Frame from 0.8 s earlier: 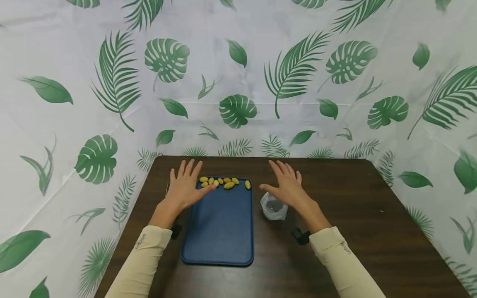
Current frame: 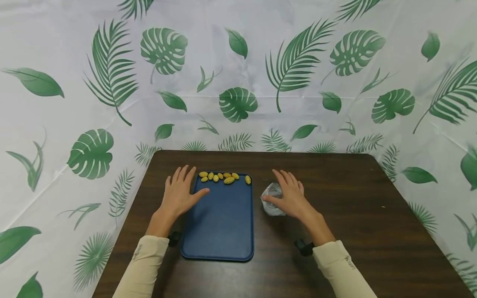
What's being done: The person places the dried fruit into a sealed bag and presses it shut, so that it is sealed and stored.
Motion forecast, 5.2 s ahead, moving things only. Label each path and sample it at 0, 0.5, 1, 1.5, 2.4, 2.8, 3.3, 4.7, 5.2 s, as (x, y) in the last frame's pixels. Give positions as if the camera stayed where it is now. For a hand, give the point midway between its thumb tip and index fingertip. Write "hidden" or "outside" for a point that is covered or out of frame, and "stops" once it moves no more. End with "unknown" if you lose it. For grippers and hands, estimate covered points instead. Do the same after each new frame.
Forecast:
metal tongs: hidden (179, 195) (179, 195) (179, 195) (180, 189) (176, 191) (176, 187) (209, 176) (215, 176)
left hand: (204, 179) (191, 182) (177, 188) (172, 195) (173, 204) (168, 203) (172, 189) (206, 185) (212, 184)
right hand: (271, 184) (273, 192) (277, 196) (277, 198) stops

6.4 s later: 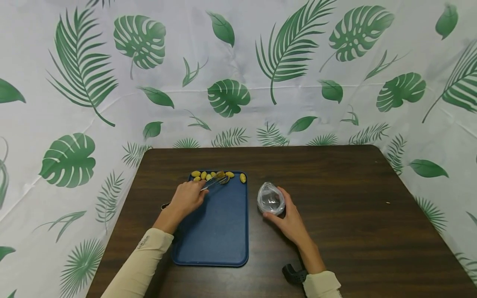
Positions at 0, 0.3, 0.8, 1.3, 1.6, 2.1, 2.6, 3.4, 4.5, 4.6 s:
metal tongs: (201, 189) (203, 189) (196, 193) (193, 196) (192, 197) (192, 199) (194, 200) (207, 207) (226, 209) (228, 208)
yellow dried fruit: (223, 180) (225, 179) (222, 178) (221, 177) (220, 176) (223, 178) (223, 177) (239, 187) (260, 192) (263, 193)
left hand: (210, 188) (211, 190) (205, 191) (203, 194) (202, 194) (203, 196) (204, 198) (218, 204) (238, 206) (240, 206)

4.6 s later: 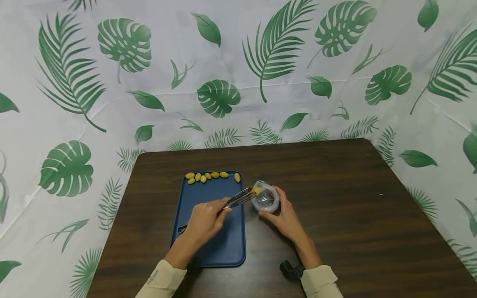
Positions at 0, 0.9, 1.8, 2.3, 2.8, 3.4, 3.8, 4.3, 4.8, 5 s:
metal tongs: (223, 209) (233, 205) (222, 199) (218, 195) (220, 192) (222, 188) (223, 188) (221, 189) (216, 188) (213, 188)
yellow dried fruit: (237, 177) (237, 177) (237, 177) (237, 177) (237, 177) (237, 177) (237, 177) (236, 176) (232, 173) (229, 171)
left hand: (234, 206) (242, 204) (233, 199) (226, 194) (227, 191) (227, 192) (227, 191) (225, 192) (221, 190) (219, 189)

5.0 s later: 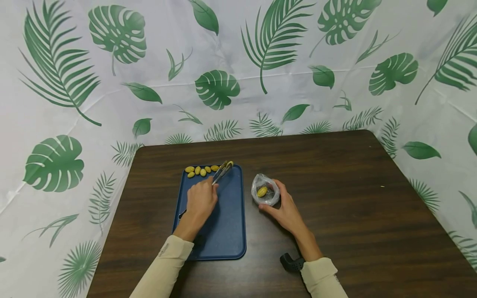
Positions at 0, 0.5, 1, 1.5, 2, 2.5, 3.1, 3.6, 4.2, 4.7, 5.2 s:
metal tongs: (213, 182) (208, 183) (206, 185) (203, 189) (203, 194) (206, 198) (213, 198) (222, 198) (229, 200) (227, 199) (218, 197)
yellow dried fruit: (229, 165) (227, 163) (226, 164) (226, 164) (228, 168) (234, 172) (242, 174) (252, 178) (259, 180) (269, 194) (269, 194)
left hand: (218, 183) (214, 181) (212, 183) (212, 186) (212, 191) (216, 192) (223, 193) (233, 196) (241, 199) (238, 194) (228, 194)

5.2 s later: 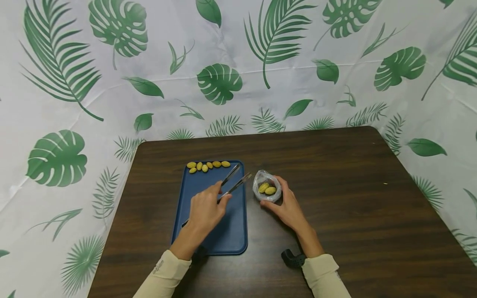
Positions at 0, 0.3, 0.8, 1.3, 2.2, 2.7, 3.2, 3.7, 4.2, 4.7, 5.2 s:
metal tongs: (220, 193) (213, 192) (204, 190) (196, 187) (192, 183) (193, 183) (191, 183) (189, 184) (188, 186) (187, 186) (190, 189)
left hand: (230, 189) (222, 187) (213, 186) (204, 184) (197, 178) (196, 180) (195, 180) (195, 180) (195, 180) (196, 179) (200, 182)

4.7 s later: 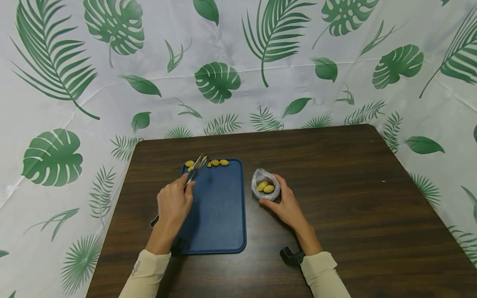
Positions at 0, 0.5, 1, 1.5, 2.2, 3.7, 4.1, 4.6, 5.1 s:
metal tongs: (186, 185) (188, 187) (197, 190) (205, 193) (213, 195) (234, 195) (230, 193) (221, 193) (212, 192)
yellow dried fruit: (203, 160) (211, 162) (222, 165) (231, 169) (242, 173) (262, 178) (264, 184) stops
left hand: (194, 178) (199, 181) (208, 183) (216, 186) (226, 189) (247, 191) (242, 188) (232, 188) (222, 188)

